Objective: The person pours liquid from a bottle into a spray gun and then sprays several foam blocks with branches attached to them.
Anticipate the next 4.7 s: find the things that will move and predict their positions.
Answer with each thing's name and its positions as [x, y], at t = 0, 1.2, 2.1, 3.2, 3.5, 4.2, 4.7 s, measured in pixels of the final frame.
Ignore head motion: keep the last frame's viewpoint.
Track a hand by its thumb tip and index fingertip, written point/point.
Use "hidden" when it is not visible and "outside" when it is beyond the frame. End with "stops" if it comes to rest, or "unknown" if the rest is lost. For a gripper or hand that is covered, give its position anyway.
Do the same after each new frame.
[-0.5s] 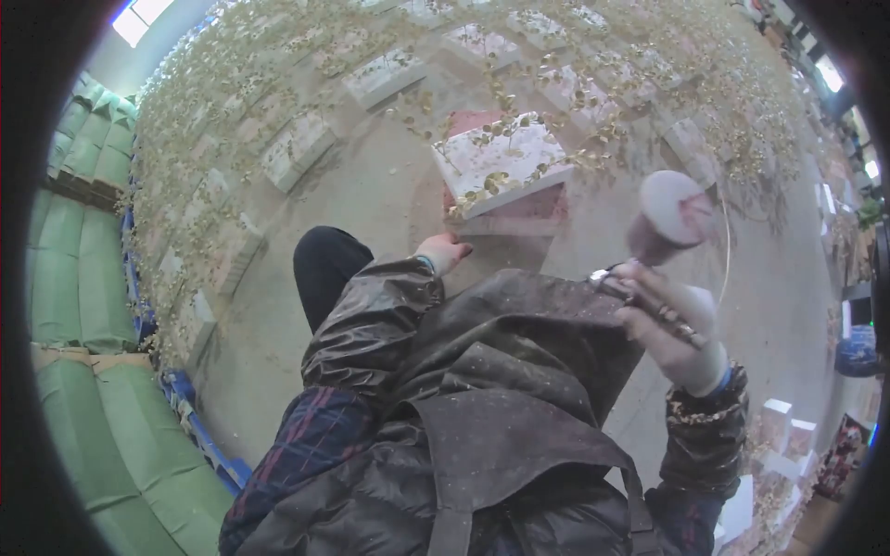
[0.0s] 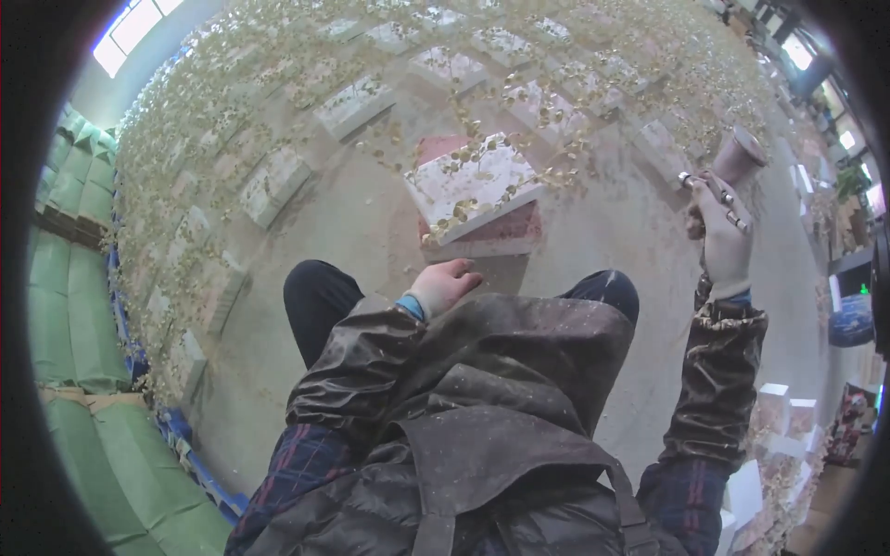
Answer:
spray gun with paint cup: [725, 178] [627, 181] [683, 159] [556, 50] [551, 56] [462, 63] [456, 51]
left hand: [481, 272]/[469, 266] [614, 236]/[619, 219] [448, 267]/[451, 248] [501, 162]/[500, 140] [498, 169]/[494, 148] [490, 179]/[490, 160] [475, 168]/[474, 138]
right hand: [695, 184]/[690, 175] [599, 235]/[597, 207] [666, 187]/[657, 163] [546, 68]/[542, 63] [537, 73]/[531, 68] [454, 86]/[448, 72] [449, 77]/[444, 67]

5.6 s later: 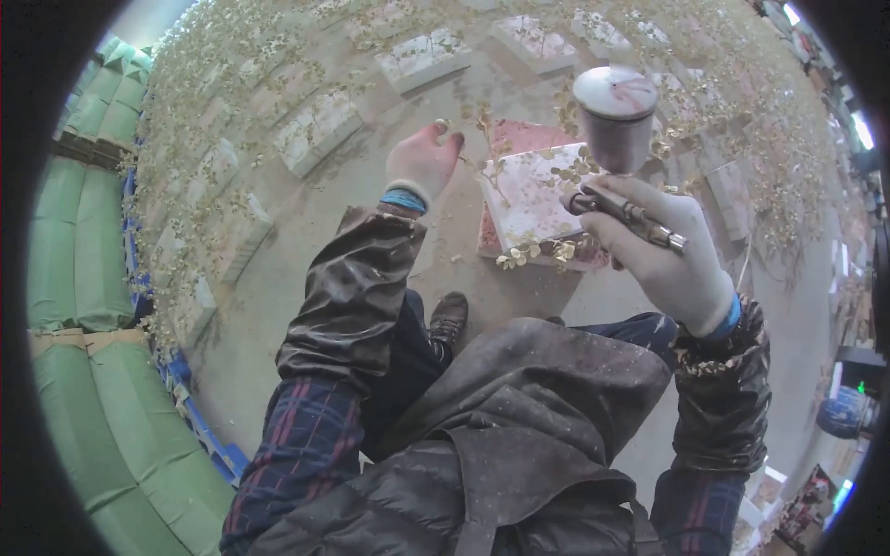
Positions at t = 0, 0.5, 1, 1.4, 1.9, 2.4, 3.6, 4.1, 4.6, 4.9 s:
spray gun with paint cup: [619, 170] [689, 184] [751, 232] [774, 232] [780, 237] [781, 237] [770, 275] [742, 340] [704, 363] [710, 350]
left hand: [456, 132]/[443, 130] [502, 109]/[482, 110] [561, 122]/[538, 118] [573, 129]/[550, 127] [584, 133]/[563, 130] [658, 256]/[663, 218] [582, 208]/[550, 174] [566, 233]/[554, 227] [552, 247]/[536, 236] [536, 290]/[537, 278]
right hand: [591, 228]/[586, 186] [663, 234]/[653, 189] [723, 269]/[724, 236] [749, 249]/[747, 225] [760, 250]/[756, 234] [758, 257]/[754, 242] [749, 306]/[744, 282] [707, 377]/[717, 340] [667, 404]/[685, 372] [673, 394]/[684, 360]

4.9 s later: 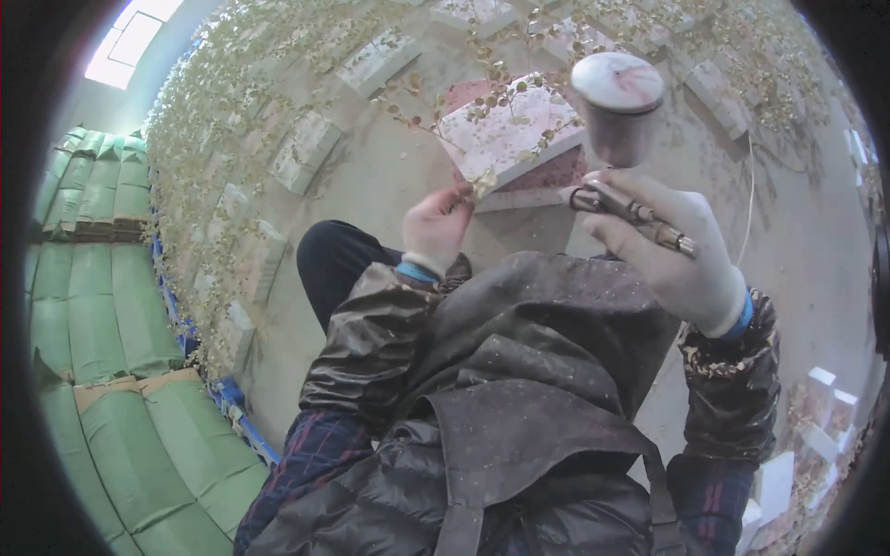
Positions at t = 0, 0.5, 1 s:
spray gun with paint cup: [617, 163] [711, 142] [759, 185]
left hand: [471, 201]/[471, 191] [496, 201]/[481, 180] [625, 121]/[620, 93]
right hand: [595, 231]/[589, 186] [686, 184]/[677, 152] [733, 208]/[730, 186]

